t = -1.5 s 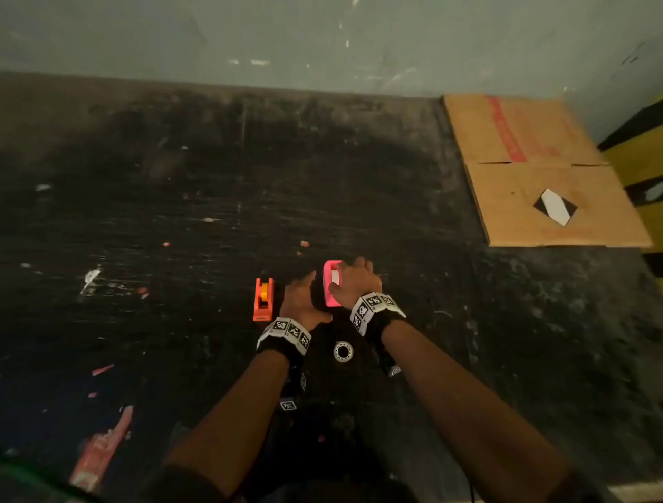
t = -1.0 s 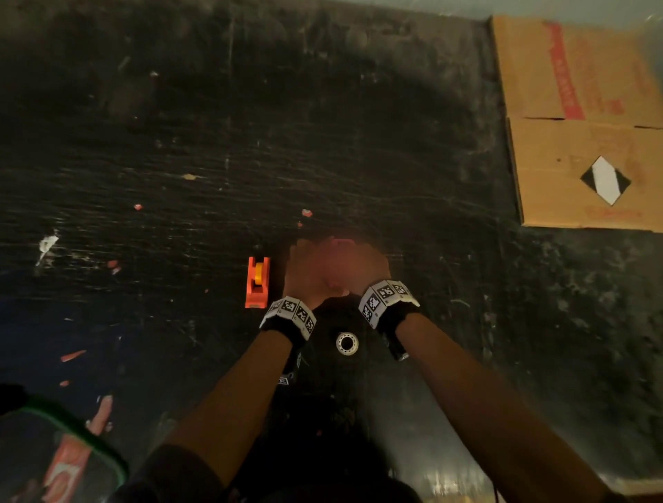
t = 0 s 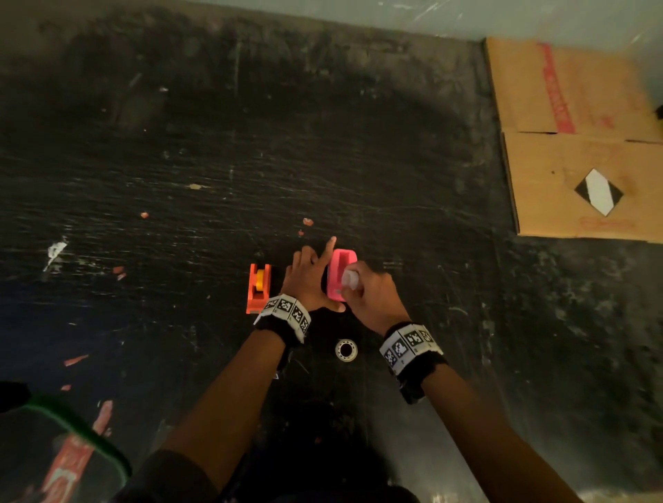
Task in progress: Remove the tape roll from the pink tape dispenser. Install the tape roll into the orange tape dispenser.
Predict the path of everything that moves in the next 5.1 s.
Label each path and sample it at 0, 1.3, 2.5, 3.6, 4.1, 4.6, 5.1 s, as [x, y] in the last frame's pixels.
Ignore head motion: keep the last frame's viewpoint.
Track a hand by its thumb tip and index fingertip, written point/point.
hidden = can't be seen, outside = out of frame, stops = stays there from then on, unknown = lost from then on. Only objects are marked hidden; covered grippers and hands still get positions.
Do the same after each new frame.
pink tape dispenser: [340, 274] [343, 311] stops
white tape roll: [350, 279] [350, 330] [368, 366] hidden [364, 377] stops
clear tape roll: [346, 351] [346, 351] [346, 351] [346, 350] [339, 346] [333, 359] [336, 354]
small clear plastic spindle: [351, 279] [352, 334] [309, 346] [308, 352] [314, 359] [321, 366] [327, 359]
left hand: [341, 309]/[333, 238] [330, 342]/[349, 324] [306, 350]/[307, 331] [305, 354]/[304, 342] [310, 358]/[312, 347] [317, 364]/[321, 351] [320, 369]/[322, 346]
right hand: [345, 286]/[345, 275] [346, 357]/[354, 314] [362, 377]/[367, 373] [336, 364]/[349, 334] [336, 368]/[341, 342] [334, 386]/[334, 353] [337, 381]/[336, 349]

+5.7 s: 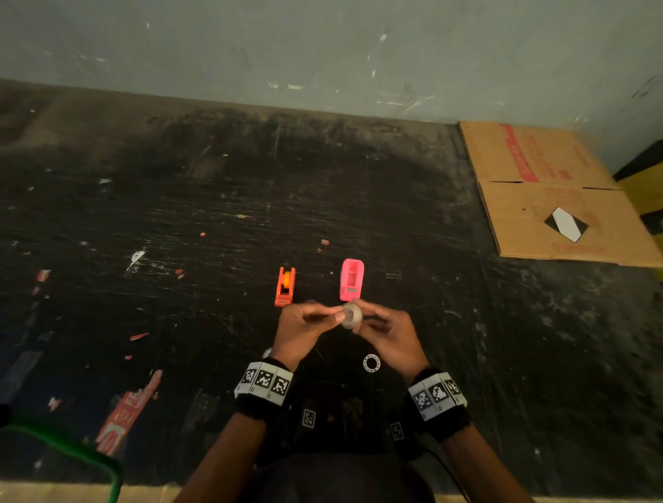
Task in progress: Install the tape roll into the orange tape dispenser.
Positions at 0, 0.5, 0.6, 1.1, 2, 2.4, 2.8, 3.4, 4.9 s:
clear tape roll: [350, 315] [351, 318] [349, 318] [348, 317] [357, 271] stops
left hand: [340, 318]/[339, 309] [341, 318]/[340, 301] [341, 321]/[342, 304] [340, 317]/[344, 304] [346, 293]/[338, 258] [355, 295]/[342, 258] [355, 292]/[343, 258] [354, 294]/[341, 258] [348, 300]/[343, 258]
right hand: [351, 330]/[348, 302] [349, 326]/[349, 307] [351, 324]/[351, 306] [351, 320]/[349, 303] [354, 267]/[356, 270] [348, 272]/[355, 267] [347, 274]/[353, 267] [357, 271]/[353, 265] [351, 301]/[355, 299]

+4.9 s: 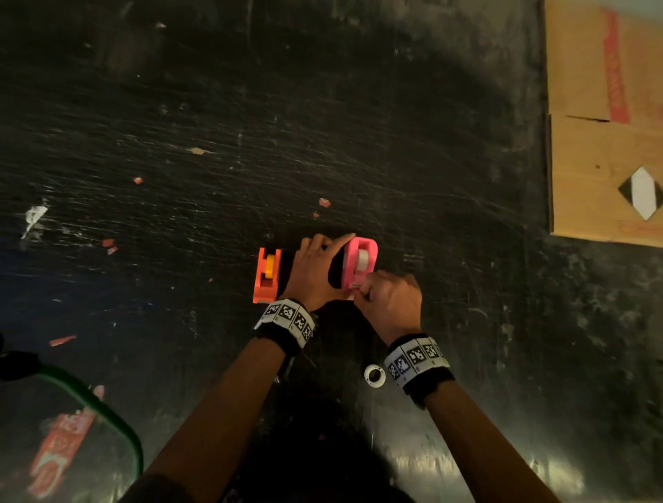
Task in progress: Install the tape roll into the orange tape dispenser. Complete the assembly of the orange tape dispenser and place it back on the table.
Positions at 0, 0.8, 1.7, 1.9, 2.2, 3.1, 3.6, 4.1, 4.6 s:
orange tape dispenser body: [268, 277] [268, 277] [279, 297] [298, 353] [323, 428] [366, 414] [346, 424] [341, 428] [361, 427]
orange dispenser side cover: [259, 274] [259, 274] [250, 310] [258, 425] outside outside outside stops
yellow tape roll: [270, 265] [270, 265] [281, 280] [299, 334] [323, 408] [368, 398] [346, 409] [302, 427] [282, 407]
left hand: [353, 297]/[350, 234] [233, 293]/[231, 260] [271, 314]/[262, 261] [288, 377]/[279, 307] [313, 468]/[297, 381] [228, 395]/[223, 373] [245, 396]/[220, 351] [308, 453]/[310, 406] [286, 416]/[291, 384]
right hand: [358, 301]/[364, 301] [291, 299]/[288, 261] [283, 317]/[295, 258] [308, 376]/[321, 302] [335, 451]/[345, 362] [365, 443]/[382, 363] [348, 443]/[361, 371] [341, 449]/[349, 376] [362, 448]/[370, 381]

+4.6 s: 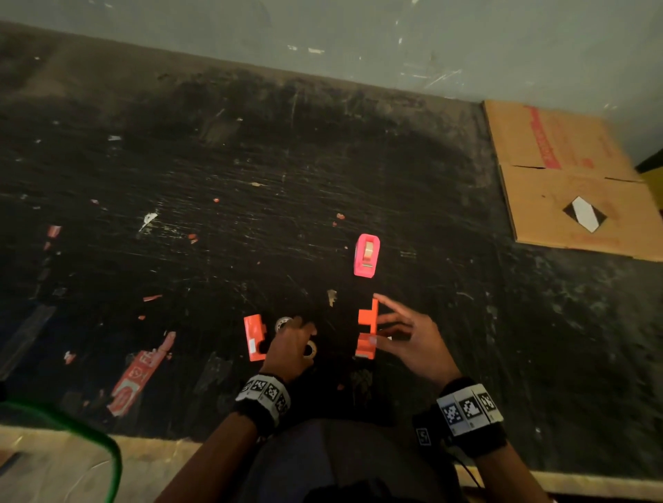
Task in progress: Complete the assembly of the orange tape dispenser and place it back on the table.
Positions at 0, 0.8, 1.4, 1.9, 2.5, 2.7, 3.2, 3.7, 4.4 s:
orange tape dispenser body: [369, 329] [359, 335] [353, 346] [356, 341] [358, 333] [365, 328] [367, 332] [354, 334] [356, 334]
orange dispenser side cover: [255, 337] [255, 337] [255, 337] [255, 337] [255, 337] [256, 337] [258, 337] [314, 330] [337, 337]
clear tape roll: [283, 325] [303, 329] [336, 334] [347, 326] [357, 315] [363, 310] [367, 315] [354, 317] [355, 319]
left hand: [312, 356]/[316, 332] [306, 342]/[307, 324] [339, 352]/[343, 315] [348, 348]/[350, 309] [353, 332]/[346, 299] [310, 313]/[302, 294] [267, 337]/[260, 317] [319, 331]/[319, 291] [338, 335]/[339, 296]
right hand: [370, 343]/[374, 294] [361, 347]/[361, 297] [352, 358]/[349, 305] [357, 353]/[358, 299] [360, 344]/[363, 291] [367, 338]/[371, 287] [371, 342]/[375, 293] [358, 345]/[361, 294] [359, 346]/[363, 294]

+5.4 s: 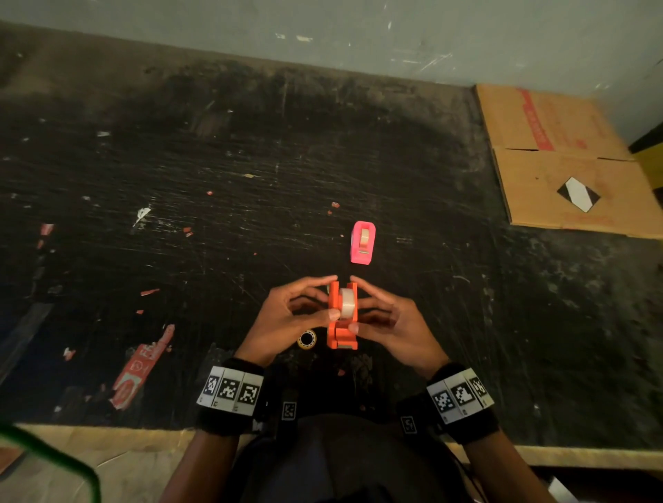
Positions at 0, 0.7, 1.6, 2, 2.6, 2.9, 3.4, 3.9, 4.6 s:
orange tape dispenser body: [346, 318] [347, 304] [336, 296] [339, 284] [337, 276] [318, 249] [305, 233] stops
orange dispenser side cover: [334, 313] [336, 298] [324, 289] [327, 277] [325, 269] [308, 242] [297, 227] stops
clear tape roll: [347, 303] [349, 288] [336, 279] [340, 268] [337, 261] [318, 237] [306, 225] stops
left hand: [337, 318]/[336, 278] [334, 318]/[333, 280] [322, 308]/[323, 276] [327, 296]/[325, 263] [327, 285]/[326, 269] [311, 259]/[307, 243] [295, 239]/[296, 227] stops
right hand: [352, 330]/[354, 279] [352, 315]/[360, 266] [342, 307]/[346, 256] [344, 294]/[350, 242] [344, 284]/[347, 239] [322, 259]/[328, 222] [310, 241]/[313, 215] [309, 240]/[309, 210] [304, 229]/[306, 216]

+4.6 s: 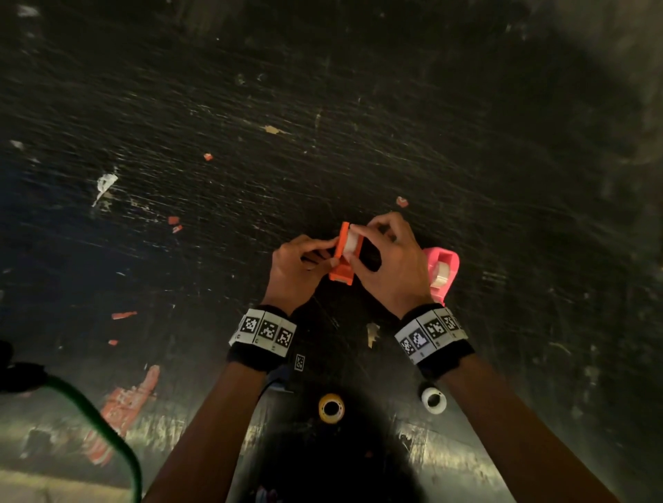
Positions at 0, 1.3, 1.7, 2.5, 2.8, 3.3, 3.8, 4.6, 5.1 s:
pink tape dispenser: [440, 276] [440, 276] [440, 276] [440, 276] [440, 276] [440, 276] [431, 273] [462, 156] [462, 160]
orange tape dispenser body: [345, 257] [346, 257] [346, 256] [353, 251] [354, 250] [355, 250] [361, 253] [375, 133] [374, 132]
orange dispenser side cover: [339, 250] [340, 249] [340, 248] [345, 246] [345, 245] [346, 244] [352, 247] [360, 171] [365, 127]
clear tape roll: [441, 274] [441, 274] [441, 274] [441, 274] [441, 274] [441, 274] [440, 274] [473, 152] [467, 157]
clear tape roll: [351, 243] [353, 243] [352, 241] [357, 240] [357, 239] [359, 239] [363, 242] [371, 129] [375, 120]
left hand: [336, 264]/[336, 240] [336, 264]/[338, 240] [338, 262]/[339, 239] [340, 260]/[342, 242] [340, 259]/[342, 242] [342, 259]/[345, 243] [362, 253]/[345, 216] [383, 161]/[370, 109] [386, 161]/[353, 87]
right hand: [351, 255]/[356, 230] [350, 259]/[355, 244] [357, 249]/[356, 248] [345, 289]/[344, 286] [344, 289]/[345, 290] [346, 284]/[354, 288] [414, 289]/[453, 260] [459, 155]/[496, 125] [450, 166]/[506, 133]

